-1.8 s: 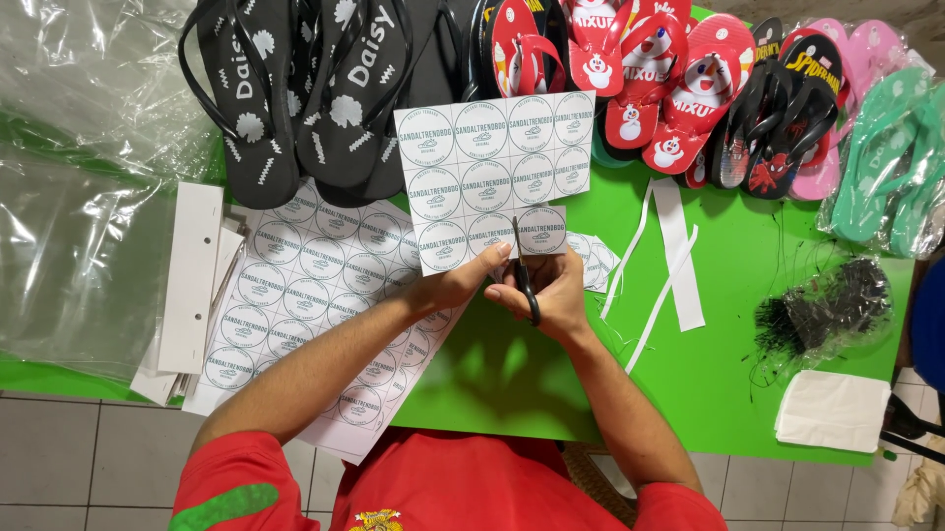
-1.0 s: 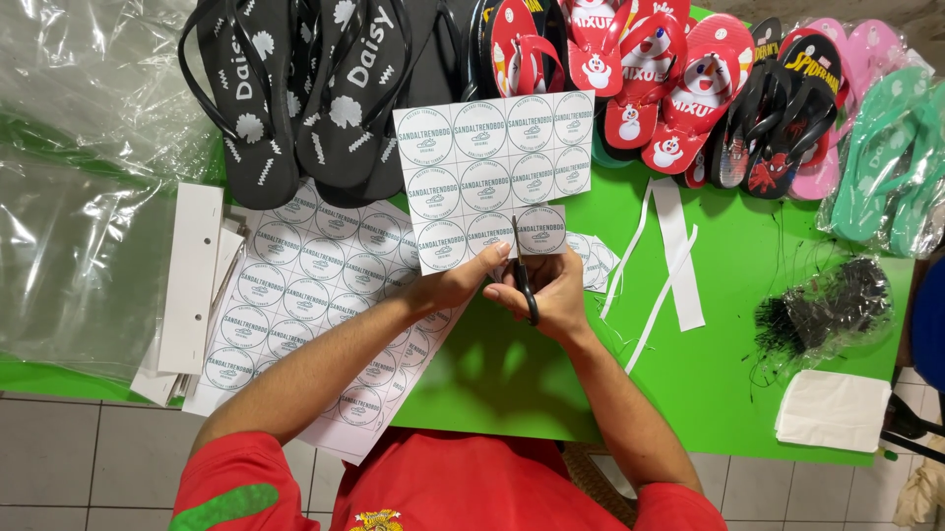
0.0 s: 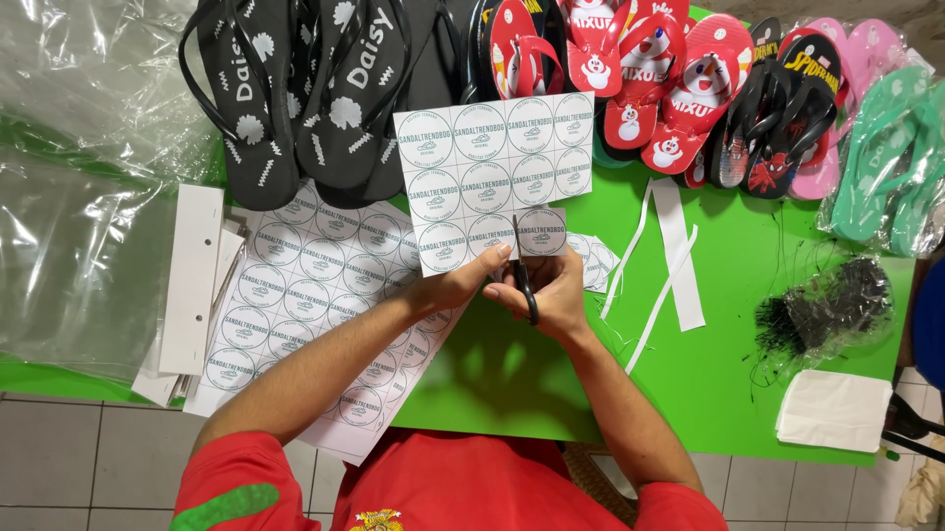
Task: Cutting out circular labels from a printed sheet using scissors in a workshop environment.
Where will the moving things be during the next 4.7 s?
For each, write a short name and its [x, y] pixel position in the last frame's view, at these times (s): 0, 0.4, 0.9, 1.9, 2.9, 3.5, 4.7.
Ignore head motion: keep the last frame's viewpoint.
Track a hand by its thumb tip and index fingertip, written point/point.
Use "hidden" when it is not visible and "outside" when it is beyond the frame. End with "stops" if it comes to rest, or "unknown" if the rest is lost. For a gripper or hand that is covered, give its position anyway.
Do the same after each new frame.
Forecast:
black-handled scissors: [523, 274] [522, 274] [523, 275] [522, 274] [520, 280] [542, 279] [575, 252]
partly cut sheet of round labels: [493, 176] [493, 177] [493, 178] [494, 179] [492, 173] [493, 157] [495, 139]
left hand: [534, 256]/[532, 265] [522, 258]/[522, 273] [526, 257]/[524, 274] [521, 244]/[523, 266] [526, 246]/[525, 250] [498, 245]/[501, 227] [499, 228]/[490, 209]
right hand: [485, 290]/[509, 265] [485, 288]/[509, 264] [484, 288]/[509, 266] [484, 286]/[508, 266] [481, 298]/[507, 264] [511, 259]/[541, 230] [546, 261]/[559, 208]

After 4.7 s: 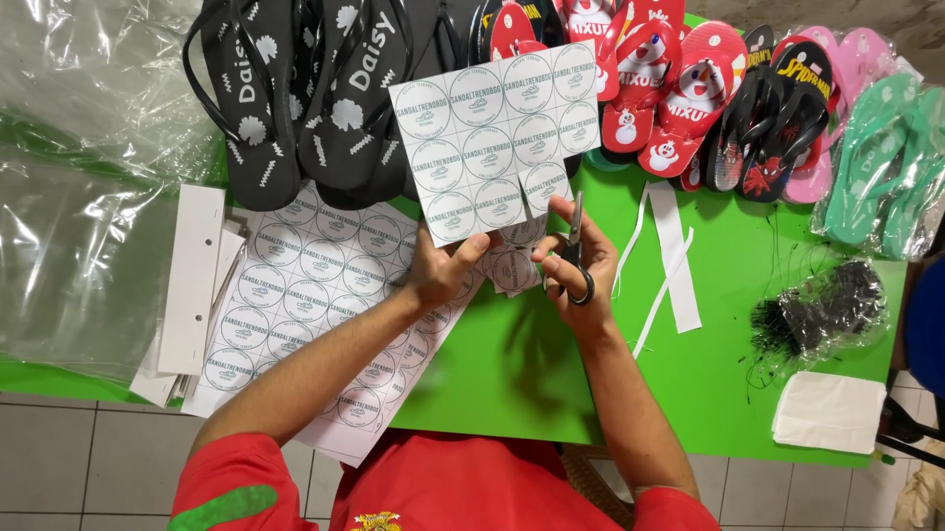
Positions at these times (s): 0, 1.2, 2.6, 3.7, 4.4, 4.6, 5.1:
black-handled scissors: [573, 254] [555, 271] [511, 278] [515, 280] [521, 278] stops
left hand: [498, 229]/[490, 211] [453, 209]/[462, 237] [484, 223]/[478, 223] [496, 223]/[485, 214] [502, 218]/[487, 214] [504, 211]/[485, 212] [502, 215]/[487, 221]
right hand: [544, 263]/[557, 211] [526, 291]/[532, 261] [479, 306]/[484, 265] [487, 307]/[500, 255] [491, 305]/[501, 256] stops

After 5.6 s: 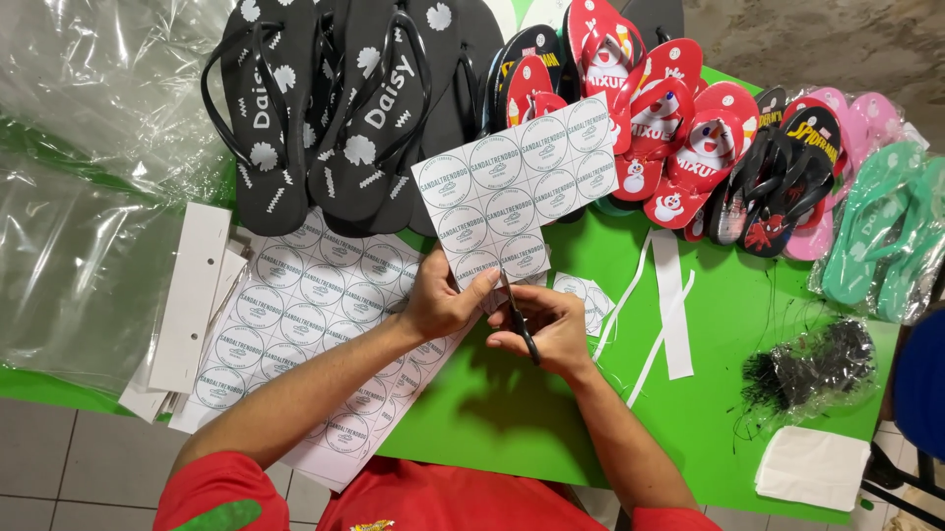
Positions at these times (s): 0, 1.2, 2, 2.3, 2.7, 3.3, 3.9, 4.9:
right hand: [492, 341]/[501, 293] [490, 339]/[507, 289] [490, 335]/[506, 296] [490, 336]/[505, 295] [488, 336]/[507, 307] [488, 335]/[508, 310] [489, 333]/[507, 320] [489, 332]/[507, 310]

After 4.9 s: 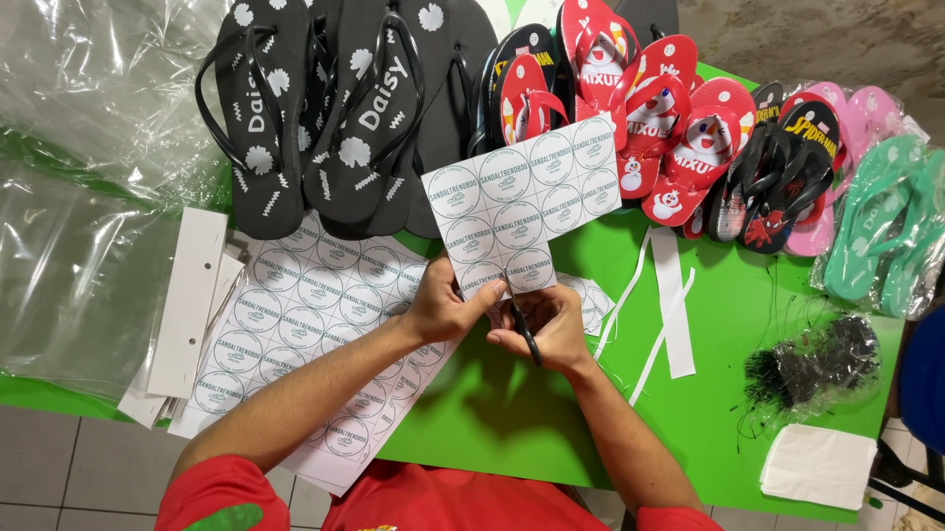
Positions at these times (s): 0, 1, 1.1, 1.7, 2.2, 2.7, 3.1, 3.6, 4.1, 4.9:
left hand: [506, 279]/[499, 281] [510, 279]/[500, 286] [510, 281]/[502, 286] [508, 284]/[500, 288] [510, 284]/[500, 292] [512, 291]/[506, 291] [512, 290]/[507, 292] [510, 296]/[507, 299] stops

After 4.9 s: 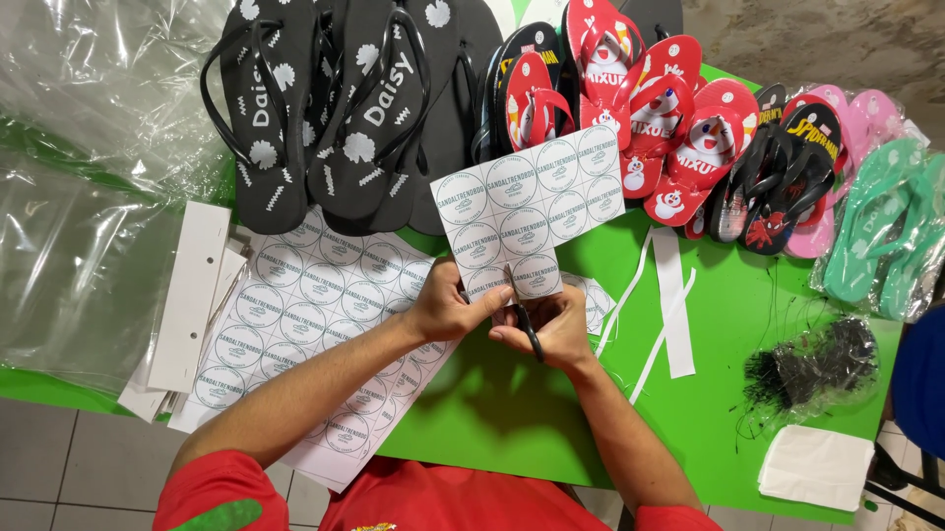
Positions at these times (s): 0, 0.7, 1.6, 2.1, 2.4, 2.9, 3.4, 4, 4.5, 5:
black-handled scissors: [523, 313] [521, 312] [521, 311] [521, 315] [525, 319] [529, 321] [547, 303] [561, 305] [561, 301] [524, 328]
partly cut sheet of round labels: [524, 205] [525, 204] [525, 207] [525, 214] [518, 218] [473, 184] [443, 168] [460, 177] [454, 177] [441, 174]
left hand: [515, 297]/[511, 299] [517, 298]/[512, 301] [517, 300]/[510, 303] [490, 271]/[486, 280] [480, 268]/[482, 272] [452, 259]/[448, 235] [475, 258]/[462, 231] [491, 257]/[491, 259] [490, 258]/[491, 279] [491, 261]/[479, 266]
right hand: [488, 327]/[509, 316] [487, 329]/[507, 314] [486, 327]/[507, 321] [485, 333]/[506, 330] [490, 337]/[510, 328] [500, 356]/[509, 295] [512, 320]/[531, 266] [523, 317]/[541, 264] [523, 307]/[548, 263] [484, 346]/[507, 280]

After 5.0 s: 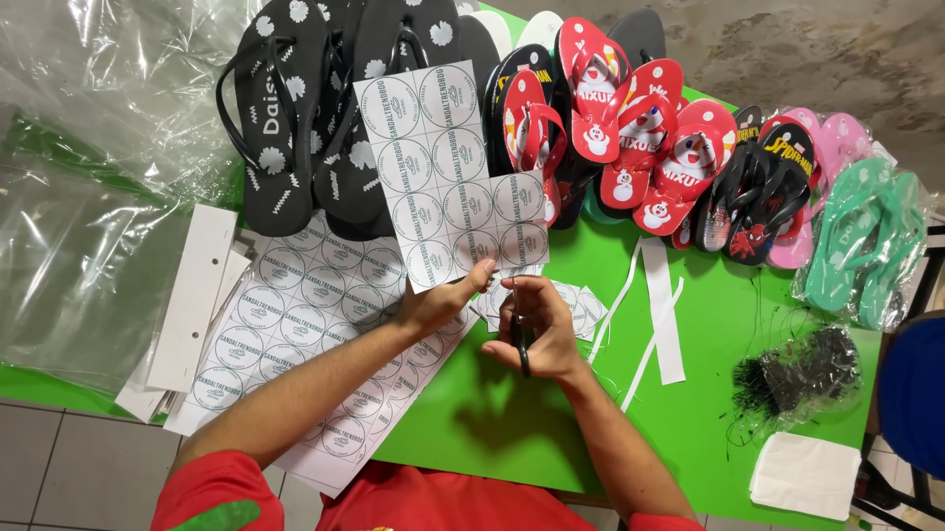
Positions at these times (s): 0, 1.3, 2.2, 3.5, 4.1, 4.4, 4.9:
partly cut sheet of round labels: [442, 180] [455, 191] [457, 191] [455, 190] [463, 194] stops
left hand: [489, 263]/[477, 269] [497, 269]/[484, 259] [494, 276]/[485, 257] [495, 272]/[487, 274] stops

